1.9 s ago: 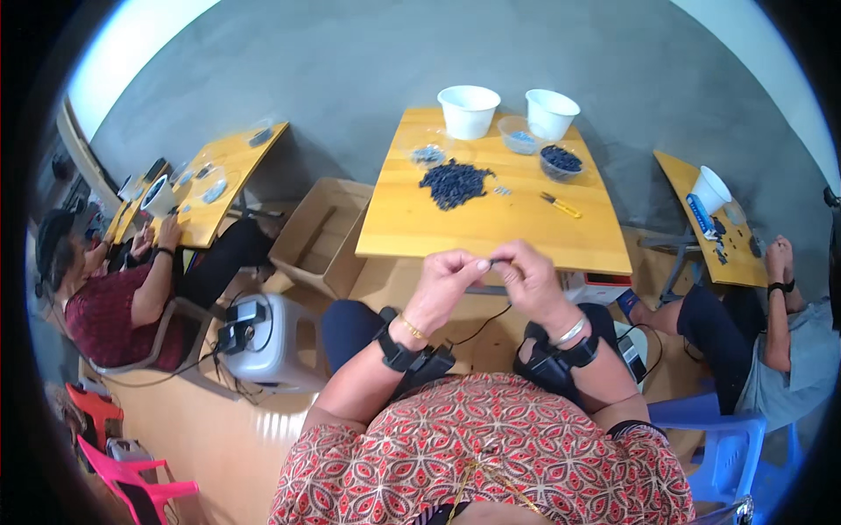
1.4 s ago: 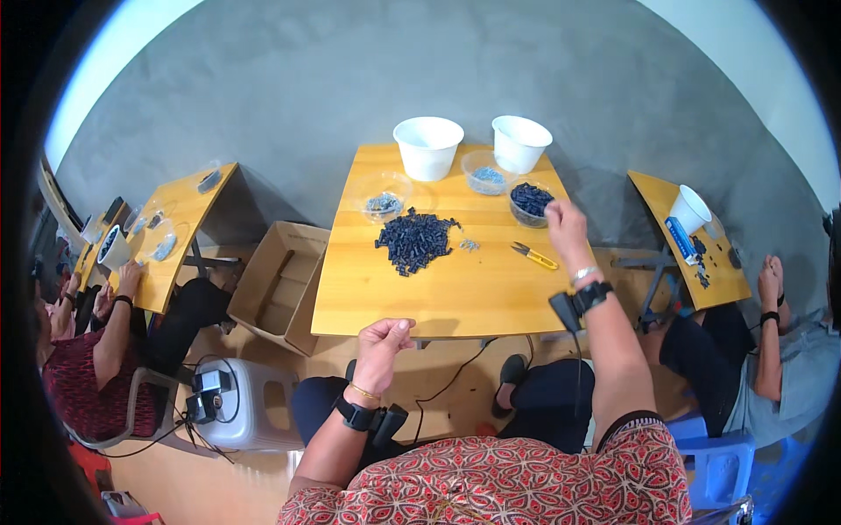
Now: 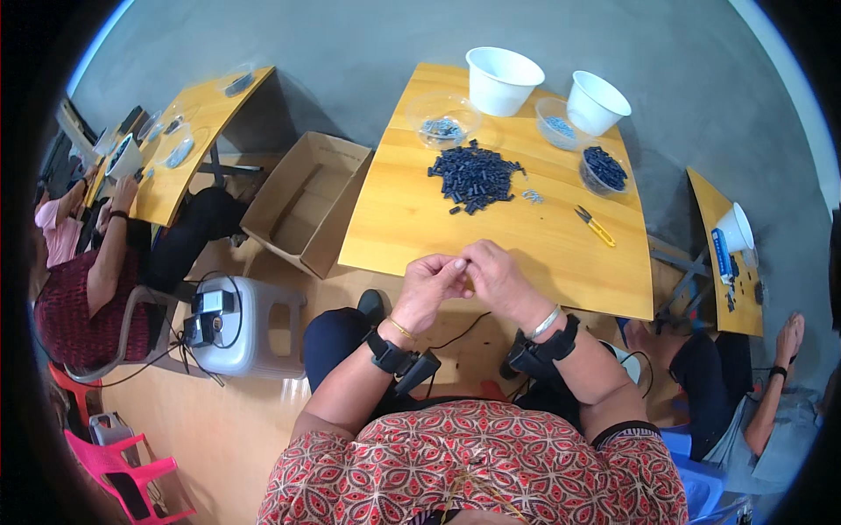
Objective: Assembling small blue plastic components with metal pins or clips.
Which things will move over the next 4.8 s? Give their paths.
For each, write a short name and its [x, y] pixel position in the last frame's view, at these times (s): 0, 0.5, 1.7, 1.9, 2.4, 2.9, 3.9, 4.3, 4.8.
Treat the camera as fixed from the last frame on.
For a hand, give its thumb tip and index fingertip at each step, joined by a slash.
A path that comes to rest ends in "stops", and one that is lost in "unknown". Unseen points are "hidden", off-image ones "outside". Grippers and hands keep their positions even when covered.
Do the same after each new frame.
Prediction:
small dark blue plastic piece: hidden hidden [497, 293] [509, 313] [519, 347] [516, 350] [515, 334] [517, 338] [517, 346]
tiny metal clip: hidden hidden [555, 289] [556, 317] [547, 354] [537, 349] [525, 334] hidden hidden
left hand: [458, 264]/[467, 267] [461, 270]/[466, 270] [485, 295]/[498, 286] [494, 319]/[509, 306] [500, 350]/[519, 342] [497, 353]/[517, 343] [498, 344]/[509, 329] [501, 347]/[511, 335] [505, 352]/[513, 343]
right hand: [469, 269]/[466, 263] [542, 208]/[540, 205] [565, 286]/[556, 285] [564, 318]/[552, 311] [563, 354]/[555, 342] [545, 345]/[535, 343] [526, 337]/[529, 334] [526, 339]/[532, 341] [524, 349]/[526, 352]

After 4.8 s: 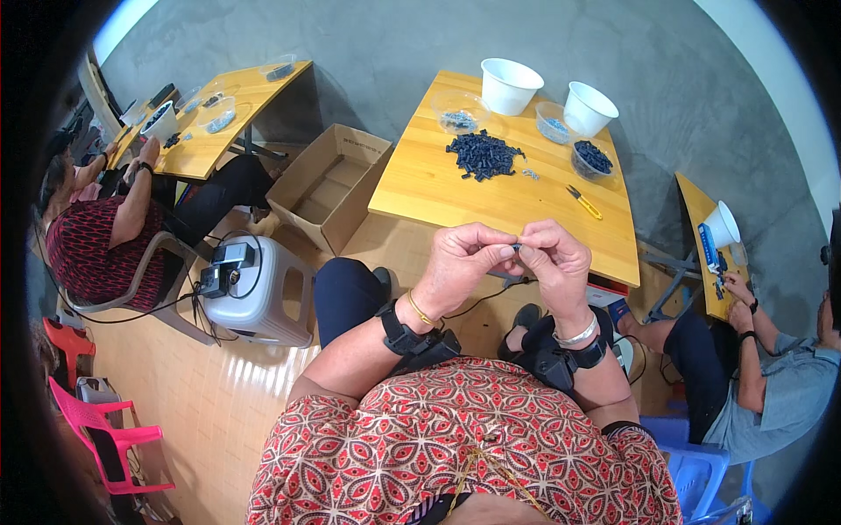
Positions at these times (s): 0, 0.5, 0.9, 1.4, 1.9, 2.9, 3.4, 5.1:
small dark blue plastic piece: [515, 247] [510, 237] [497, 243] [457, 221] [445, 211] [466, 191] [466, 188] [512, 242]
small dark blue plastic piece: hidden hidden hidden hidden [482, 168] [490, 182] [490, 182] [530, 246]
left hand: [506, 251]/[512, 245] [497, 244]/[506, 238] [488, 246]/[494, 242] [449, 224]/[455, 222] [437, 214]/[443, 211] [458, 192]/[462, 190] [460, 191]/[465, 188] [499, 245]/[509, 236]
right hand: [521, 248]/[522, 247] [531, 250]/[524, 210] [487, 272]/[501, 222] [493, 191]/[493, 189] [493, 191]/[490, 182] [520, 192]/[519, 179] [518, 186]/[517, 185] [533, 246]/[529, 244]

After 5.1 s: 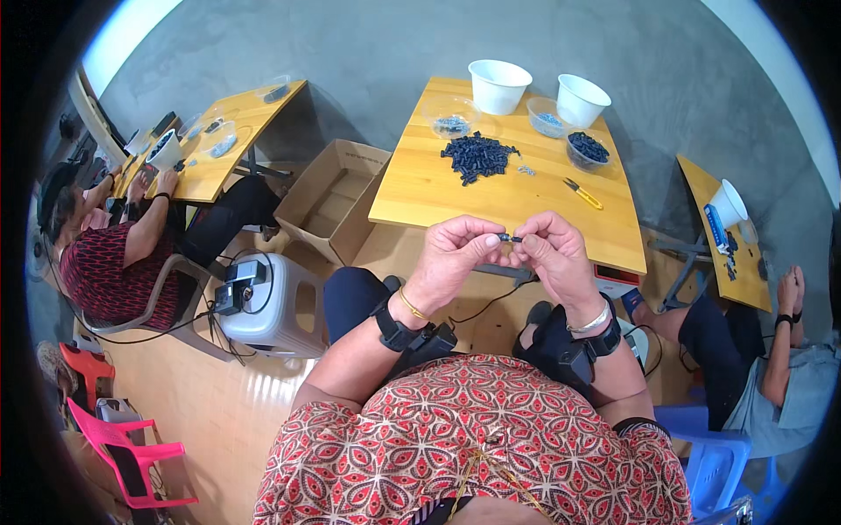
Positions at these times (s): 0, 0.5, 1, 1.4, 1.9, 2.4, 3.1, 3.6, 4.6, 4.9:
small dark blue plastic piece: [503, 238] [501, 243] [504, 242] [523, 241] [508, 226] [505, 224] hidden hidden [496, 208] [505, 212]
left hand: [491, 242]/[500, 232] [489, 244]/[497, 241] [494, 243]/[502, 240] [512, 241]/[520, 237] [505, 230]/[510, 224] [500, 230]/[503, 224] [498, 230]/[499, 229] [497, 233]/[498, 233] [498, 213]/[496, 219] [504, 215]/[506, 224]
right hand: [524, 240]/[520, 237] [518, 247]/[519, 248] [520, 246]/[517, 240] [537, 241]/[535, 238] [518, 235]/[517, 234] [513, 231]/[511, 227] [509, 204]/[502, 207] [505, 204]/[504, 208] [520, 218]/[519, 212] [516, 221]/[517, 213]

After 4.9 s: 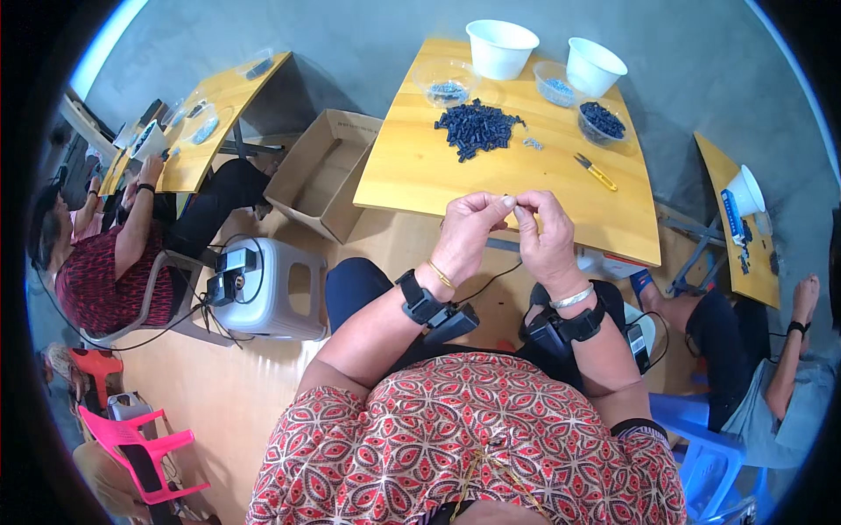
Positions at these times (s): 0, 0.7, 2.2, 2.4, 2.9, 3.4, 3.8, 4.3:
small dark blue plastic piece: hidden hidden hidden [461, 160] [458, 156] [480, 173] [478, 185] [462, 184]
left hand: [506, 202]/[508, 212] [498, 213]/[503, 221] [460, 193]/[439, 160] [460, 192]/[436, 161] [461, 191]/[437, 161] [453, 184]/[449, 174] [468, 187]/[471, 192] [459, 191]/[458, 187]
right hand: [520, 210]/[521, 201] [535, 215]/[531, 206] [508, 150]/[508, 148] [473, 163]/[471, 160] [469, 166]/[466, 163] [485, 178]/[484, 175] [484, 192]/[481, 187] [526, 147]/[526, 135]

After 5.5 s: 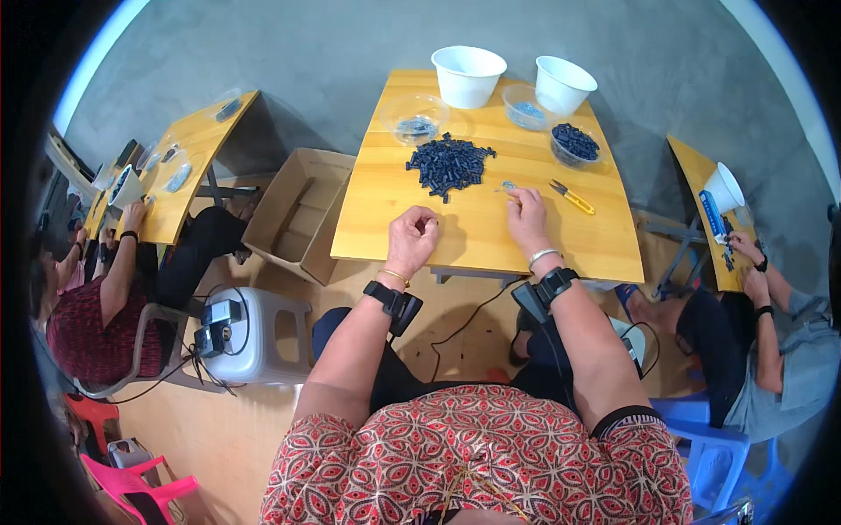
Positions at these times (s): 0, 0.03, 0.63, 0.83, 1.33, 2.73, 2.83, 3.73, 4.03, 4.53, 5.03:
small dark blue plastic piece: hidden hidden [438, 218] [433, 219] [432, 215] [457, 290] [458, 289] [465, 297] [467, 289] [460, 283] [412, 258]
left hand: [429, 224]/[432, 222] [430, 224]/[433, 222] [432, 220]/[432, 219] [427, 220]/[427, 220] [424, 218]/[427, 216] [444, 299]/[457, 283] [445, 297]/[459, 283] [451, 301]/[465, 297] [452, 294]/[466, 287] [448, 287]/[456, 284] [403, 263]/[410, 259]
right hand: [513, 204]/[511, 196] [512, 204]/[509, 196] [506, 201]/[503, 201] [518, 197]/[515, 192] [505, 198]/[507, 195] [493, 291]/[488, 279] [491, 290]/[487, 278] [481, 297]/[476, 292] [483, 314]/[483, 257] [445, 327]/[457, 264] [468, 200]/[472, 199]

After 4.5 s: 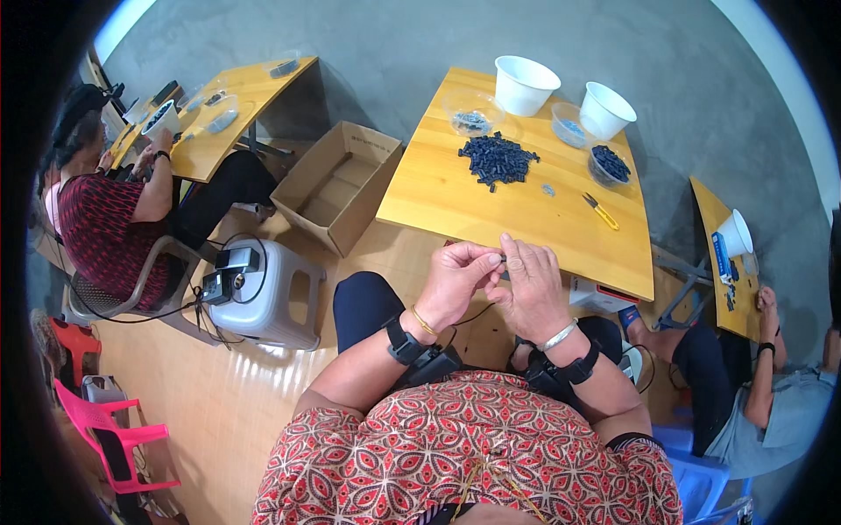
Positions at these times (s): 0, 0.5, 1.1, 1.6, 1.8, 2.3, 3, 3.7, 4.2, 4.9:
small dark blue plastic piece: [503, 259] [458, 233] [464, 216] [477, 209] [477, 211] [478, 211] [480, 210] [521, 248] [532, 267] [530, 270]
small dark blue plastic piece: hidden hidden [511, 186] [512, 191] [512, 185] [507, 190] [509, 211] [552, 252] [548, 275] [543, 277]
left hand: [492, 261]/[499, 259] [448, 236]/[455, 233] [456, 216]/[463, 214] [470, 209]/[475, 206] [470, 211]/[476, 208] [472, 212]/[478, 208] [471, 210]/[476, 209] [507, 245]/[519, 243] [515, 262]/[531, 265] [517, 261]/[527, 270]
right hand: [485, 294]/[506, 239] [509, 196]/[513, 196] [516, 195]/[515, 188] [512, 199]/[511, 191] [508, 192]/[509, 185] [501, 197]/[506, 190] [507, 215]/[512, 212] [562, 259]/[558, 250] [551, 282]/[556, 279] [550, 284]/[554, 289]

